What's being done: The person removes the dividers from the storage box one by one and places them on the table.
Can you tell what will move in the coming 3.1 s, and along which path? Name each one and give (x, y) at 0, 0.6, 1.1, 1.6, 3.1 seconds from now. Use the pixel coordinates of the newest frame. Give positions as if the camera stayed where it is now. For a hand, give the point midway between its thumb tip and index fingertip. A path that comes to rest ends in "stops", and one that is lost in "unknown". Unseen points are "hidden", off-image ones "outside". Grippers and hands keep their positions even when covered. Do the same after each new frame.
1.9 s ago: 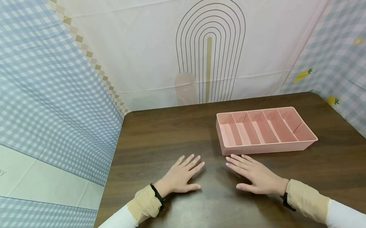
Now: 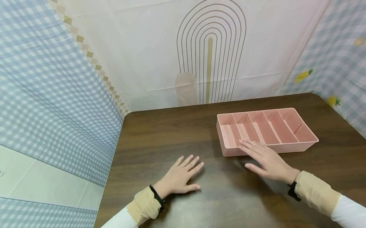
right hand: (244, 156) (256, 142) (266, 134) (276, 129) (294, 126)

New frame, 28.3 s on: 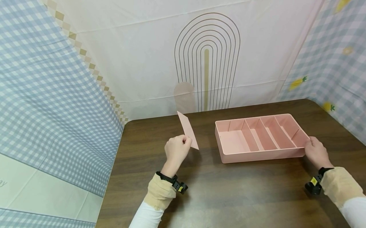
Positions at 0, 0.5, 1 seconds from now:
pink plastic divider: (188, 130) (183, 131) (180, 133)
left hand: (187, 142) (182, 144) (179, 146)

